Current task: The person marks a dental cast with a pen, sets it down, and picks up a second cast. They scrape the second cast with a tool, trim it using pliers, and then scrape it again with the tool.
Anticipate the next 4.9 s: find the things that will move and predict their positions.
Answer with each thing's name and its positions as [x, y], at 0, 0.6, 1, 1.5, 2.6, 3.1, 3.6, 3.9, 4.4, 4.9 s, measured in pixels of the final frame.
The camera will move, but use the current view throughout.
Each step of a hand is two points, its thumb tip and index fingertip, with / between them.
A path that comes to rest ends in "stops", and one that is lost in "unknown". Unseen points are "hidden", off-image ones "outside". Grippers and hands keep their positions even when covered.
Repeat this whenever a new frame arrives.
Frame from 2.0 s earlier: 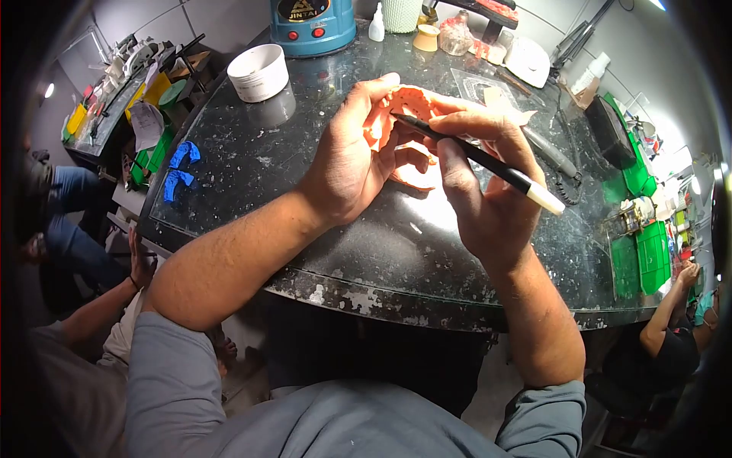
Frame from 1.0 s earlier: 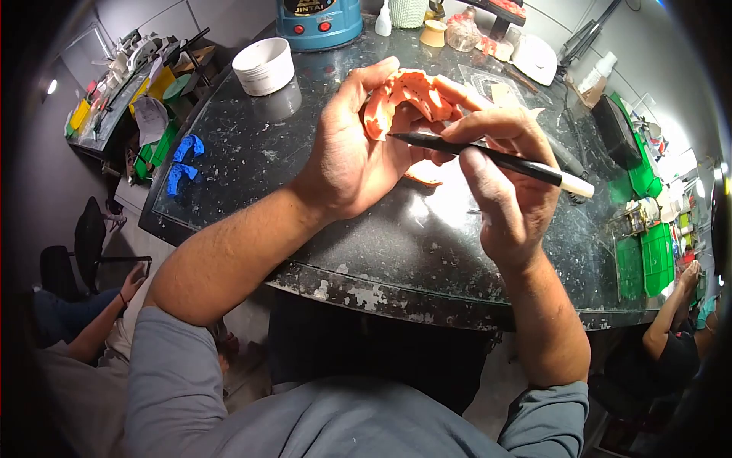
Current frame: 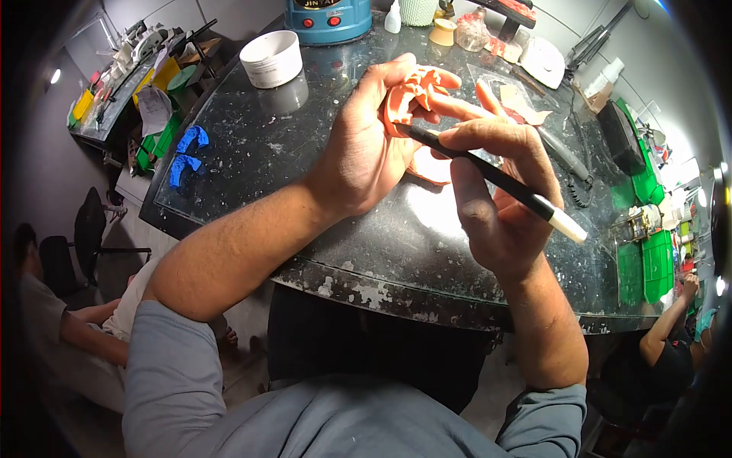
black pen with white end: [492, 173] [496, 176] [502, 178] [502, 179] [490, 181] [495, 176] [496, 173] [499, 170] [503, 157] [508, 153]
left hand: [395, 51]/[452, 80] [395, 49]/[452, 78] [394, 49]/[453, 76] [392, 52]/[450, 76] [393, 58]/[463, 85] [394, 57]/[465, 83] [402, 58]/[466, 87] [398, 57]/[460, 83] [400, 59]/[453, 83] [400, 57]/[454, 86]
right hand: [451, 165]/[452, 133] [456, 167]/[455, 140] [475, 168]/[462, 140] [479, 168]/[463, 142] [462, 167]/[447, 147] [466, 164]/[451, 141] [464, 160]/[453, 136] [464, 156]/[455, 133] [470, 148]/[466, 118] [466, 145]/[472, 116]

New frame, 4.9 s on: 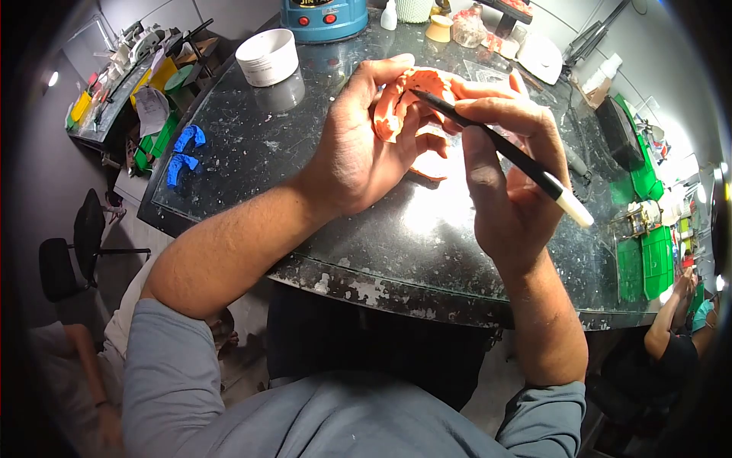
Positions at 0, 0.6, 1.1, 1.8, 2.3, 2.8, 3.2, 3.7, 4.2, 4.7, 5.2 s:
pink horseshoe-shaped dental cast: [409, 93] [411, 93] [408, 91] [409, 88] [408, 86] [397, 72] [393, 65] [392, 76] [389, 77] [413, 90] [427, 103]
black pen with white end: [503, 145] [505, 146] [510, 140] [519, 143] [525, 148] [565, 121] [479, 126] [464, 138] [466, 142] [500, 128] [513, 137]
left hand: [394, 51]/[449, 80] [396, 49]/[447, 79] [391, 46]/[455, 77] [389, 46]/[453, 77] [378, 49]/[452, 75] [375, 30]/[444, 65] [372, 26]/[431, 59] [354, 10]/[417, 44] [375, 40]/[405, 43] [397, 47]/[436, 68] [416, 59]/[460, 78]
right hand: [461, 138]/[466, 108] [462, 138]/[470, 108] [472, 130]/[478, 105] [481, 130]/[485, 108] [484, 131]/[488, 115] [537, 96]/[530, 87] [474, 142]/[489, 145] [472, 121]/[482, 126] [481, 117]/[490, 122] [521, 95]/[518, 96] [480, 127]/[490, 109]

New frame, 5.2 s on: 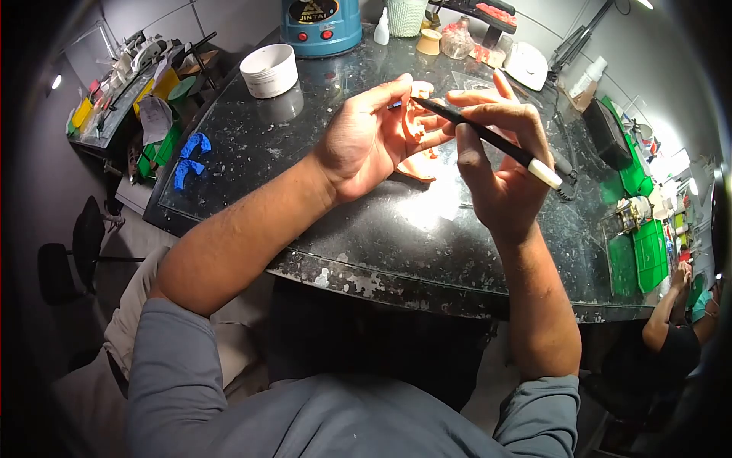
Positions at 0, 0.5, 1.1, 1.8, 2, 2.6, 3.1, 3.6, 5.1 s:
pink horseshoe-shaped dental cast: [414, 111] [412, 109] [411, 108] [406, 102] [399, 98] [409, 106] [394, 113] stops
black pen with white end: [487, 135] [486, 135] [483, 137] [506, 144] [550, 121] [540, 91] [493, 146] [464, 151] [469, 153]
left hand: [404, 72]/[443, 87] [400, 70]/[441, 86] [396, 69]/[438, 86] [389, 66]/[434, 80] [381, 65]/[430, 79] [403, 65]/[459, 98] [387, 68]/[430, 90] stops
right hand: [460, 129]/[467, 113] [458, 131]/[464, 116] [454, 135]/[460, 124] [479, 136]/[485, 124] [541, 110]/[540, 98] [526, 86]/[521, 77] [458, 135]/[464, 114] [425, 146]/[431, 121] [428, 151]/[431, 128]

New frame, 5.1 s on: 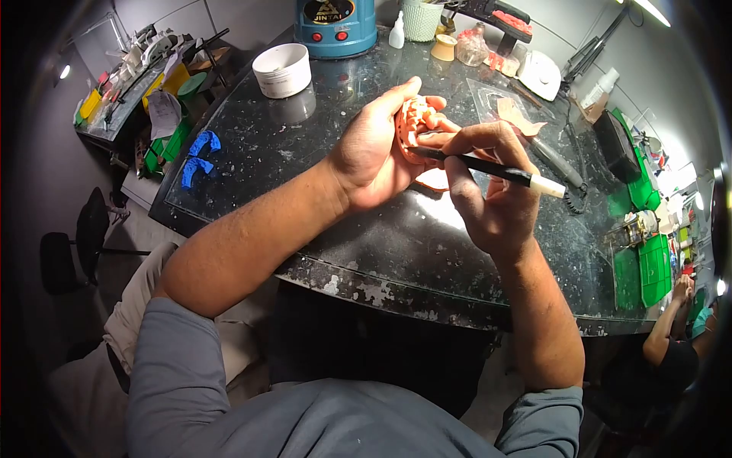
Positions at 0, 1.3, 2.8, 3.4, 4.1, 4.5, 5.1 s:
pink horseshoe-shaped dental cast: [413, 126] [393, 101] [643, 177] [640, 177] [613, 149] [533, 120] [395, 111]
black pen with white end: [486, 166] [480, 145] [480, 149] [480, 149] [480, 149] hidden hidden
slim metal plier-like tool: hidden hidden [676, 257] [672, 261] [695, 270] [678, 279] [438, 143]
left hand: [410, 77]/[446, 101] [407, 75]/[432, 89] [634, 150]/[635, 165] [632, 153]/[631, 167] [602, 115]/[610, 139] [539, 87]/[553, 107] [395, 60]/[427, 81]
right hand: [446, 162]/[451, 139] [486, 134]/[498, 135] [677, 252]/[676, 254] [673, 262]/[672, 263] [704, 267]/[702, 259] [694, 282]/[686, 260] [440, 159]/[466, 161]

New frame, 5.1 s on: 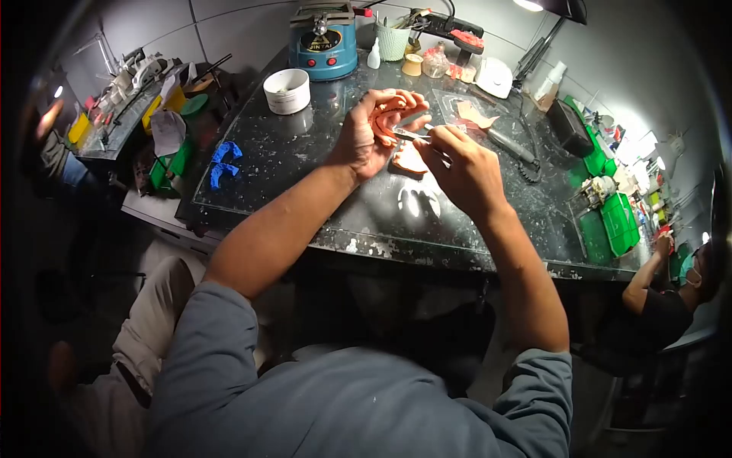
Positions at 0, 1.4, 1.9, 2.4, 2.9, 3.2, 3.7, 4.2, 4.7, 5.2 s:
pink horseshoe-shaped dental cast: [390, 118] [389, 113] [386, 111] [375, 106] [371, 110] [367, 109] [368, 108] [369, 109] [369, 110] [373, 114]
slim metal plier-like tool: [419, 136] [406, 129] [403, 128] [406, 108] [391, 112] [389, 113] [388, 112] [387, 106] [387, 106] [390, 111]
left hand: [388, 86]/[409, 98] [377, 84]/[399, 91] [376, 85]/[396, 89] [358, 76]/[377, 79] [356, 78]/[369, 91] [353, 78]/[367, 87] [355, 80]/[367, 90] [346, 86]/[373, 85] [347, 90]/[376, 80] [353, 92]/[388, 83]
right hand: [421, 146]/[437, 146] [404, 138]/[417, 135] [404, 139]/[417, 136] [409, 117]/[426, 120] [393, 122]/[405, 120] [393, 123]/[399, 113] [393, 128]/[399, 116] [392, 122]/[399, 107] [392, 121]/[400, 106] [394, 124]/[405, 114]

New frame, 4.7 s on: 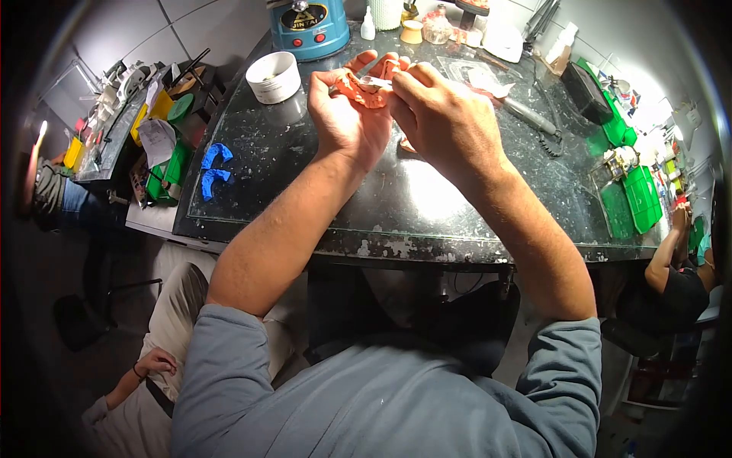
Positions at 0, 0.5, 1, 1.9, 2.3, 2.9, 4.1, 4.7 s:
pink horseshoe-shaped dental cast: [366, 90] [372, 93] [364, 89] [365, 88] [361, 90] [368, 90] [388, 108] [384, 100]
slim metal plier-like tool: [387, 84] [392, 89] [386, 84] [385, 81] [378, 82] [394, 72] [406, 107] [407, 93]
left hand: [337, 69]/[370, 53] [345, 71]/[385, 56] [339, 70]/[376, 55] [334, 68]/[372, 56] [337, 70]/[375, 58] [337, 69]/[373, 59] [379, 69]/[415, 86] [369, 65]/[403, 60]
right hand: [395, 102]/[403, 83] [397, 103]/[410, 91] [393, 99]/[400, 82] [388, 96]/[398, 83] [382, 96]/[396, 87] [394, 85]/[411, 82] [421, 126]/[428, 106] [419, 106]/[428, 92]

